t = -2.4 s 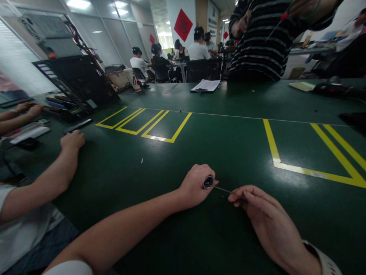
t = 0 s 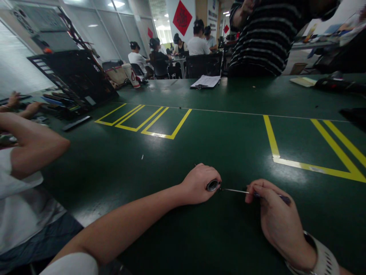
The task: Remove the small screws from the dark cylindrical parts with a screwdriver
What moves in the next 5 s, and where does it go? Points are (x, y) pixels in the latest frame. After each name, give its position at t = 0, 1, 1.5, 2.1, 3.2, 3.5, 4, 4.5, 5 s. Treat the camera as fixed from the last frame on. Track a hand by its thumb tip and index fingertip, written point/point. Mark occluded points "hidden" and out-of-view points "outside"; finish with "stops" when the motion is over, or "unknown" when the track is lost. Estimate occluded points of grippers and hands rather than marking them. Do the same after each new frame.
purple-handled screwdriver: (257, 195) (257, 194) (257, 195) (260, 195) (263, 188) (246, 210) (244, 213) (239, 191) (240, 191)
left hand: (219, 188)/(220, 186) (219, 189)/(219, 186) (219, 192)/(222, 189) (220, 194)/(221, 190) (224, 190)/(219, 183) (220, 183)/(215, 181) (218, 186)/(217, 187) (220, 181)/(214, 181) (220, 181)/(214, 181)
right hand: (252, 186)/(250, 193) (251, 184)/(250, 192) (253, 186)/(250, 195) (256, 185)/(254, 193) (264, 185)/(260, 188) (240, 212)/(233, 211) (234, 212)/(229, 213) (239, 188)/(234, 191) (242, 188)/(236, 190)

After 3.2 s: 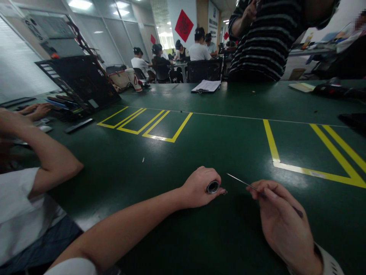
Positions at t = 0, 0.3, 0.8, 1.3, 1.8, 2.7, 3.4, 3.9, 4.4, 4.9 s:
dark cylindrical part with silver rim: (213, 187) (211, 185) (214, 191) (210, 184) (210, 183) (211, 184) (213, 189) (212, 189) (205, 177) (204, 176)
purple-handled screwdriver: (263, 192) (247, 214) (245, 217) (240, 195) (240, 195) (250, 195) (255, 196) (256, 185) (238, 194) (227, 217)
left hand: (225, 194)/(220, 187) (221, 187)/(215, 185) (219, 190)/(217, 191) (221, 185)/(214, 185) (221, 185)/(214, 185) (218, 185)/(215, 184) (220, 191)/(219, 189) (222, 191)/(220, 189) (216, 177)/(211, 176) (217, 174)/(210, 175)
right hand: (264, 189)/(260, 192) (241, 217)/(234, 215) (235, 216)/(230, 217) (240, 193)/(234, 195) (243, 192)/(236, 194) (254, 189)/(252, 195) (248, 190)/(246, 195) (249, 182)/(246, 179) (231, 198)/(224, 188) (235, 220)/(210, 216)

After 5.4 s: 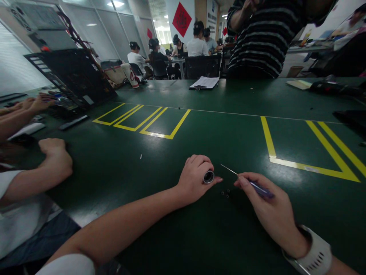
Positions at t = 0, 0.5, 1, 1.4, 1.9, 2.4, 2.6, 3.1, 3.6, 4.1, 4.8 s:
dark cylindrical part with silver rim: (208, 177) (207, 176) (207, 173) (210, 169) (212, 171) (212, 175) (211, 176) (212, 178) (213, 176) (214, 172) (214, 178)
purple-handled screwdriver: (249, 183) (259, 190) (256, 191) (263, 191) (244, 199) (238, 209) (238, 211) (262, 204) (254, 198) (258, 216) (243, 211)
small ring-shaped screw piece: (222, 192) (222, 192) (222, 192) (222, 192) (222, 192) (222, 192) (222, 192) (222, 192) (223, 192) (218, 181) hidden
left hand: (221, 179)/(212, 172) (218, 179)/(211, 170) (216, 181)/(214, 169) (212, 179)/(218, 162) (216, 180)/(218, 166) (213, 177)/(219, 170) (212, 176)/(219, 171) (214, 181)/(222, 174) (213, 184)/(220, 169) (216, 175)/(218, 166) (217, 179)/(222, 173)
right hand: (241, 181)/(238, 181) (252, 178)/(251, 195) (248, 179)/(250, 199) (260, 185)/(252, 194) (239, 202)/(230, 198) (231, 210)/(221, 203) (231, 212)/(220, 204) (252, 195)/(254, 214) (243, 189)/(242, 201) (247, 212)/(242, 218) (234, 209)/(227, 204)

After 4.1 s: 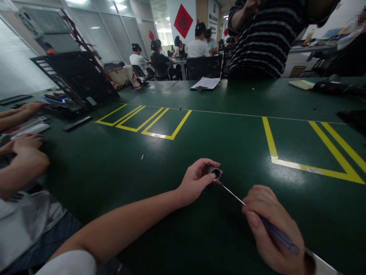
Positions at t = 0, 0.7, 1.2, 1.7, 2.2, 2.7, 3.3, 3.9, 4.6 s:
purple-handled screwdriver: (259, 217) (243, 212) (240, 217) (251, 219) (264, 192) (259, 188) (249, 200) (246, 206) (243, 206)
left hand: (216, 176)/(218, 166) (217, 180)/(223, 174) (215, 178)/(223, 173) (213, 179)/(221, 172) (221, 185)/(219, 166) (220, 181)/(219, 165) (218, 177)/(223, 167) (213, 176)/(223, 169) (212, 176)/(223, 169)
right hand: (247, 213)/(242, 219) (234, 210)/(227, 204) (232, 212)/(225, 209) (240, 214)/(233, 215) (256, 180)/(255, 198) (253, 177)/(251, 195) (242, 203)/(234, 199) (238, 208)/(231, 204) (234, 206)/(226, 200)

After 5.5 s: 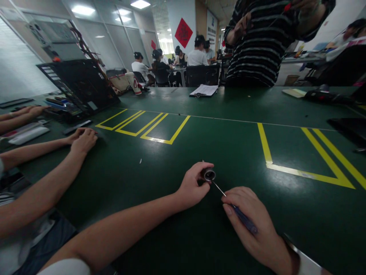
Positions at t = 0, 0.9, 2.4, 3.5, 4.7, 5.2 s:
dark cylindrical part with silver rim: (209, 176) (210, 180) (207, 189) (208, 189) (208, 189) (207, 186)
purple-handled screwdriver: (234, 206) (253, 198) (237, 196) (237, 202) (237, 193) (238, 193)
left hand: (208, 184)/(215, 168) (213, 186)/(211, 177) (215, 190)/(210, 191) (212, 189)/(211, 190) (215, 189)/(210, 189) (213, 186)/(210, 187)
right hand: (230, 209)/(223, 206) (240, 184)/(243, 203) (238, 189)/(235, 200) (232, 197)/(228, 207) (236, 184)/(232, 193) (237, 185)/(234, 193)

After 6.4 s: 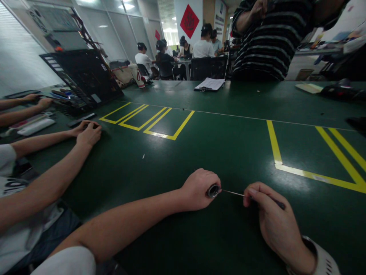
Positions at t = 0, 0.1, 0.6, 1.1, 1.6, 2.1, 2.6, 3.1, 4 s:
dark cylindrical part with silver rim: (213, 191) (213, 192) (212, 186) (215, 186) (215, 187) (214, 186) (214, 185) (214, 187) (211, 181)
purple-handled screwdriver: (254, 198) (255, 199) (266, 202) (245, 220) (249, 198) (246, 206) (247, 193) (247, 195) (251, 196)
left hand: (219, 193)/(219, 190) (218, 195)/(220, 192) (219, 190)/(215, 181) (217, 189)/(218, 186) (215, 188)/(218, 188) (212, 187)/(217, 186) (215, 188)/(217, 187) (212, 187)/(217, 187) (210, 183)/(215, 181)
right hand: (247, 188)/(246, 199) (249, 188)/(248, 198) (272, 197)/(268, 206) (236, 219)/(229, 218) (246, 191)/(244, 202) (237, 203)/(235, 214) (248, 184)/(244, 193) (245, 186)/(241, 195) (250, 187)/(248, 195)

